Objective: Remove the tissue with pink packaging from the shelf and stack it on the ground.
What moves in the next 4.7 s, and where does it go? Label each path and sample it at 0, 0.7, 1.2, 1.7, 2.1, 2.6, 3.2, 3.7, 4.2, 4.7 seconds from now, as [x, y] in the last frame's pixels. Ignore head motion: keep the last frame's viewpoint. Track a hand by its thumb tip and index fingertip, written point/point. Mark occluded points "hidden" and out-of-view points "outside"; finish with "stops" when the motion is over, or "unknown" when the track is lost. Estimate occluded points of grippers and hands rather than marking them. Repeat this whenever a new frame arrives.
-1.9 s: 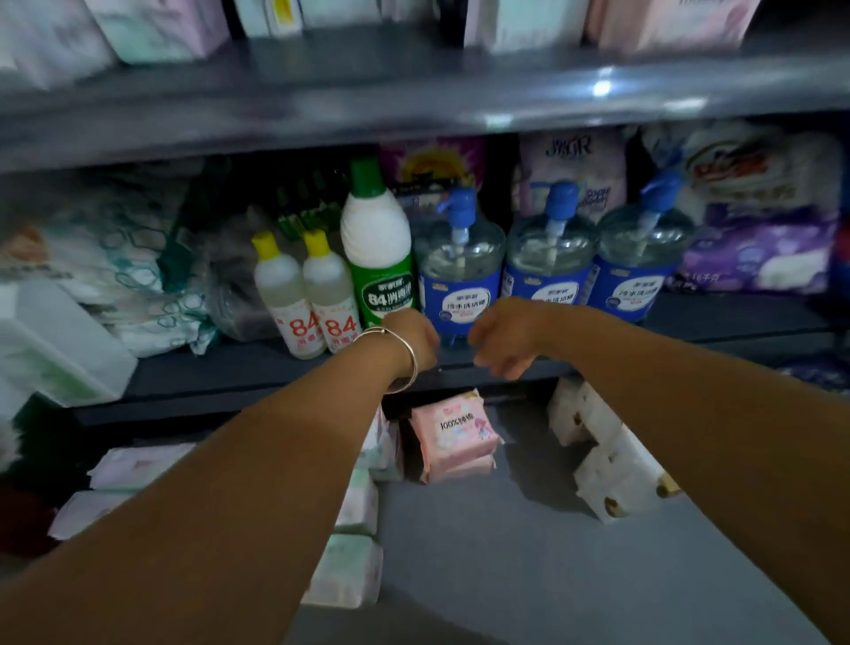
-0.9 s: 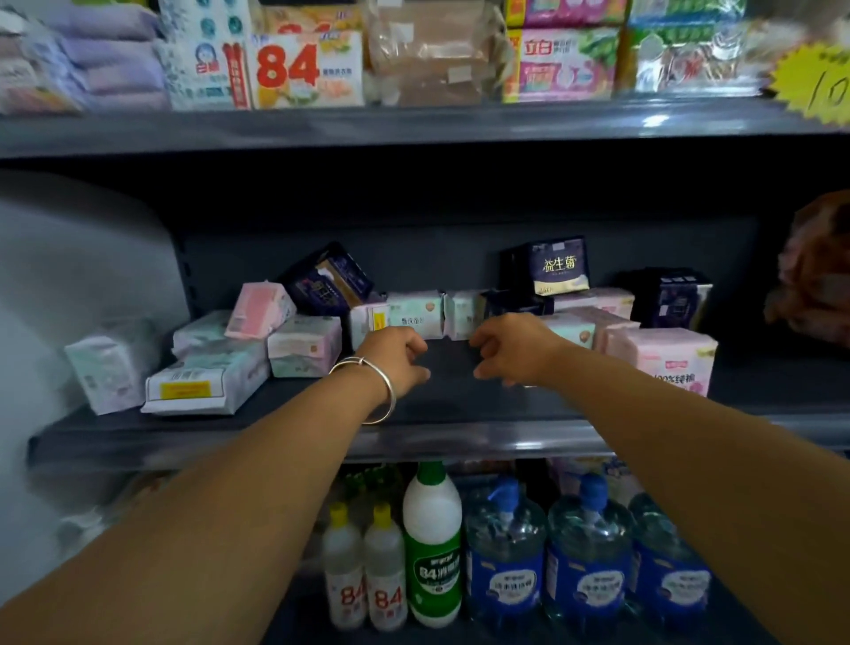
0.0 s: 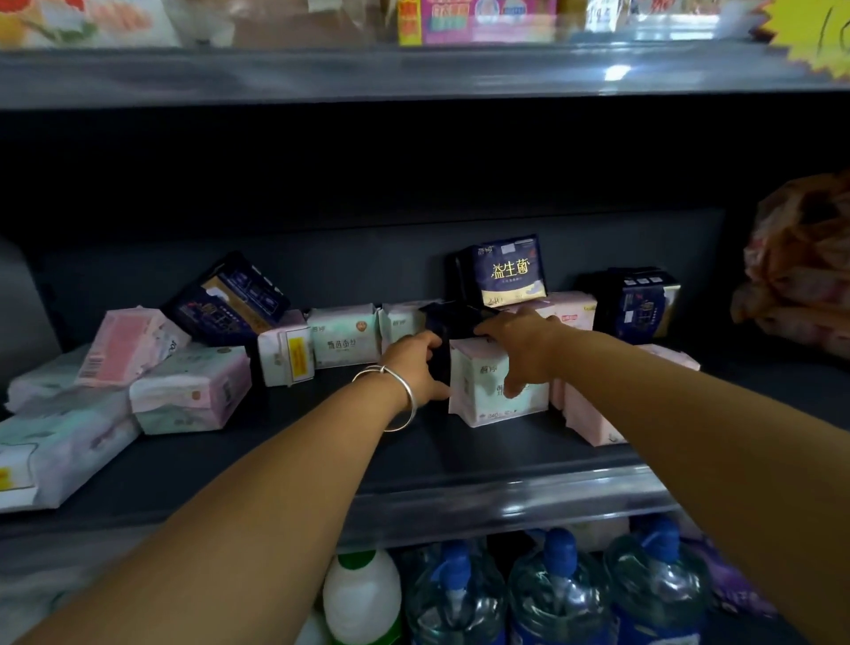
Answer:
pale green tissue pack: [498, 383] [506, 336] [649, 306] [654, 295] [469, 319] [364, 357] [358, 371] [347, 375] [361, 387] [313, 415]
green tissue pack with pink base: [191, 388] [191, 388] [191, 388] [191, 388] [191, 388] [191, 388] [171, 387] [236, 390] [258, 398] [197, 449]
left hand: [452, 390]/[440, 338] [461, 390]/[441, 337] [631, 403]/[594, 333] [632, 401]/[590, 332] [445, 402]/[415, 341] [321, 389]/[299, 331] [235, 371]/[222, 336] [256, 413]/[217, 353] [256, 435]/[240, 345] [177, 477]/[154, 385]
right hand: [509, 392]/[476, 325] [510, 338]/[493, 287] [668, 305]/[652, 246] [684, 305]/[671, 249] [485, 325]/[473, 270] [349, 356]/[365, 311] [342, 369]/[356, 322] [336, 378]/[351, 326] [356, 387]/[363, 331] [310, 411]/[320, 346]

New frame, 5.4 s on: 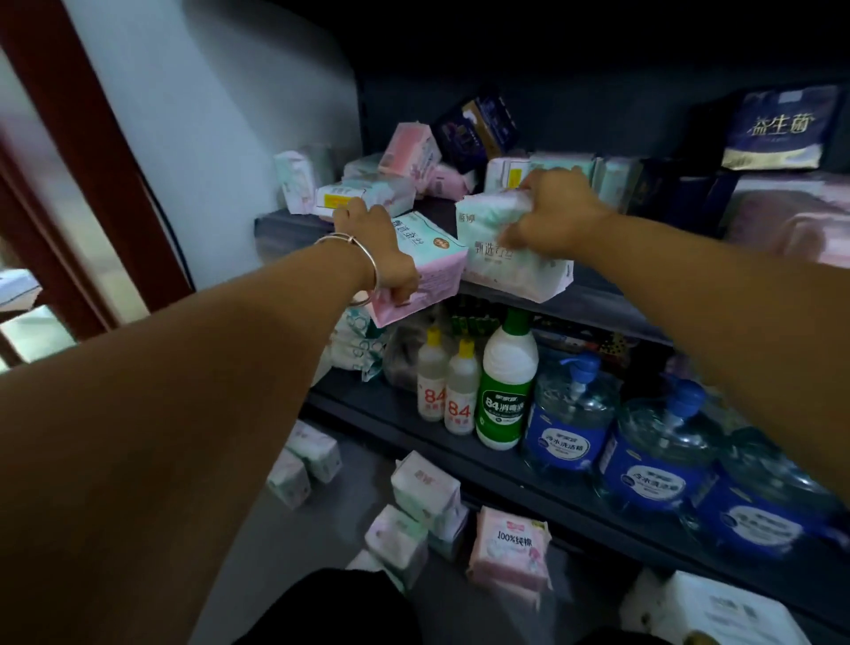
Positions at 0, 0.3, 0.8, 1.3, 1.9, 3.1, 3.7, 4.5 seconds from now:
pale green tissue pack: [511, 247] [476, 308] [422, 467] [385, 514] [395, 532] [404, 531] stops
green tissue pack with pink base: [418, 266] [394, 334] [364, 509] [356, 555] [361, 566] [358, 558] stops
long green tissue pack with yellow label: [361, 197] [361, 197] [361, 197] [361, 197] [361, 197] [361, 197] [361, 197] [378, 206]
left hand: [406, 298]/[377, 232] [391, 364]/[341, 305] [380, 526]/[314, 506] [363, 561]/[336, 573] [373, 581]/[356, 573] [408, 387]/[404, 366] [398, 260]/[395, 243] [377, 190]/[375, 171]
right hand: [498, 239]/[518, 201] [470, 293]/[489, 248] [415, 465]/[443, 414] [383, 508]/[404, 472] [388, 530]/[404, 501] [441, 396]/[441, 362] [427, 253]/[428, 227] [393, 207]/[418, 193]

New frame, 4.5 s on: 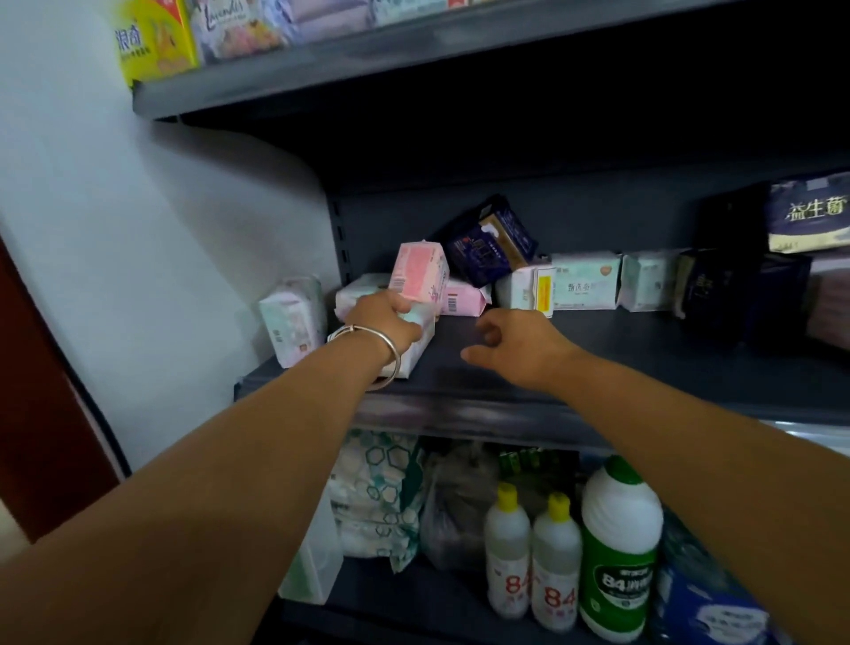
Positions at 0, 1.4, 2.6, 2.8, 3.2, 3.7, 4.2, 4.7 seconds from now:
long green tissue pack with yellow label: [409, 339] [419, 326] [422, 395] [431, 510] outside outside outside outside
long green and pink tissue pack: [294, 321] [267, 301] [258, 411] [244, 543] outside outside outside outside
left hand: [422, 325]/[409, 302] [330, 291]/[321, 270] [269, 410]/[251, 374] [242, 559]/[231, 513] outside outside outside outside
right hand: [460, 348]/[476, 322] [379, 308]/[405, 277] [370, 400]/[391, 346] [377, 535]/[396, 478] outside/[379, 621] outside/[311, 638] outside/[306, 614] outside/[314, 638]

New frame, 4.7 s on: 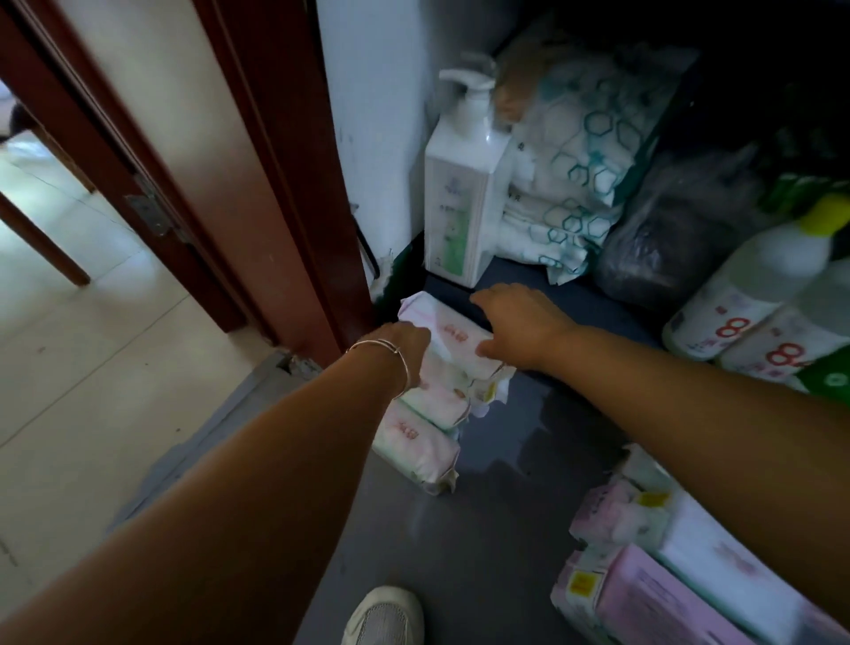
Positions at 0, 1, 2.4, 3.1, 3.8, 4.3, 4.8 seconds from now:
left hand: [418, 373]/[423, 336] outside outside outside unknown
right hand: [474, 344]/[475, 309] outside outside outside unknown

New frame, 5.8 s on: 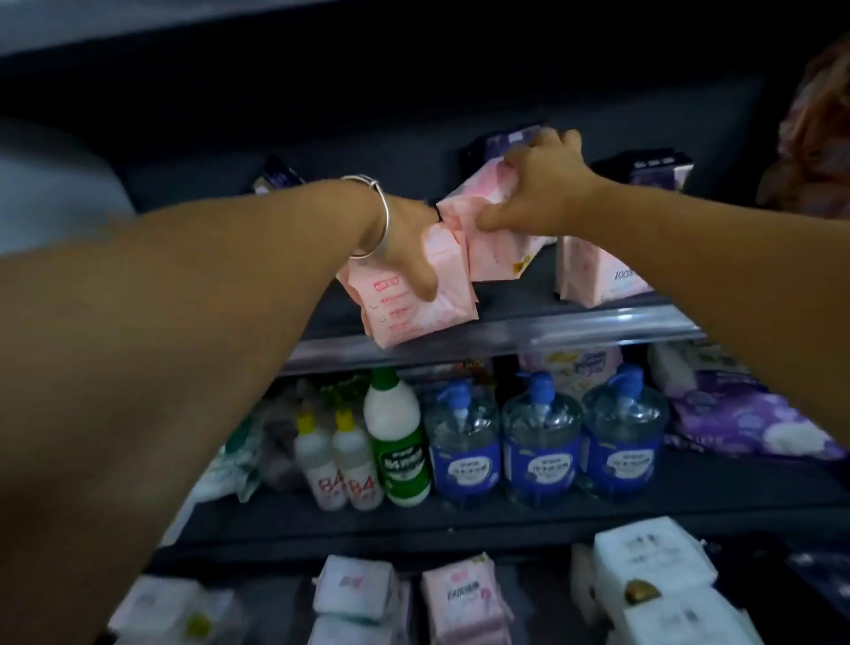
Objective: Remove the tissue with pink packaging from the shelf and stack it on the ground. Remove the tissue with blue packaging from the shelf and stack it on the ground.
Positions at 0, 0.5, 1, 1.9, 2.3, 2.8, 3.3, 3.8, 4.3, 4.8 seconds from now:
pink tissue pack: [491, 226] [466, 459] [538, 579] outside outside outside outside stops
pink tissue pack: [412, 289] [374, 550] outside outside outside stops
pink tissue pack: [600, 273] [600, 273] [600, 273] [600, 273] [600, 273] [600, 273] [600, 273] [600, 273] [600, 273] [681, 214]
left hand: [431, 303]/[434, 270] [392, 576]/[400, 521] outside/[463, 591] outside outside outside/[446, 612] [499, 508]/[502, 469] [576, 308]/[580, 265] [548, 223]/[562, 192] [581, 199]/[594, 169]
right hand: [464, 226]/[505, 174] [431, 474]/[479, 412] [511, 577]/[537, 527] outside/[537, 624] outside/[521, 617] outside [558, 504]/[543, 468] [667, 300]/[660, 254] [628, 271]/[592, 200] [671, 222]/[673, 193]

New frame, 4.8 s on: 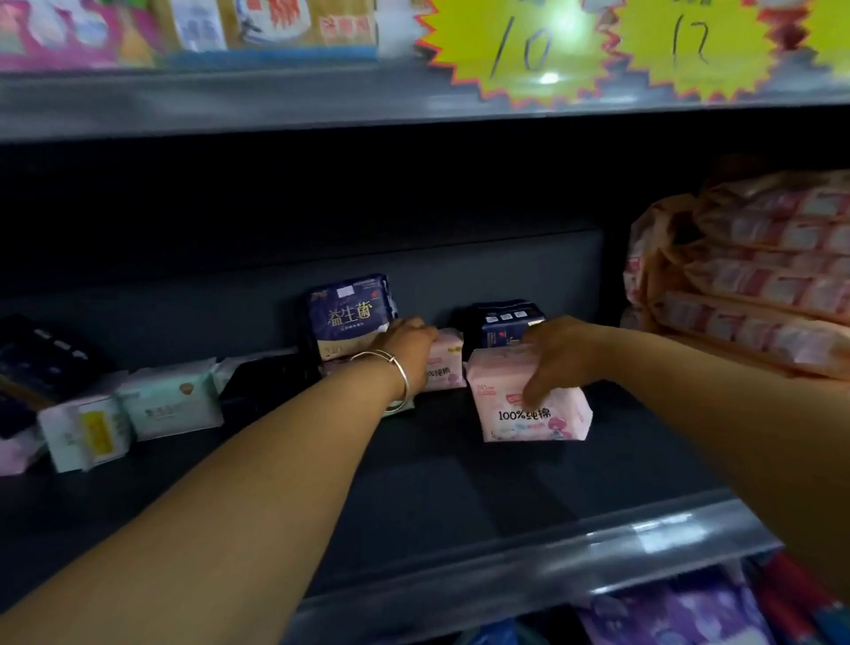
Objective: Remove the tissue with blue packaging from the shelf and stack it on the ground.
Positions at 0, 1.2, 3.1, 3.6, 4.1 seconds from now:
pink tissue pack: [529, 395] [530, 391] outside outside hidden
left hand: [421, 366]/[436, 328] [467, 383]/[455, 335] unknown
right hand: [518, 407]/[521, 361] [512, 385]/[528, 357] [212, 626]/[293, 552] outside outside

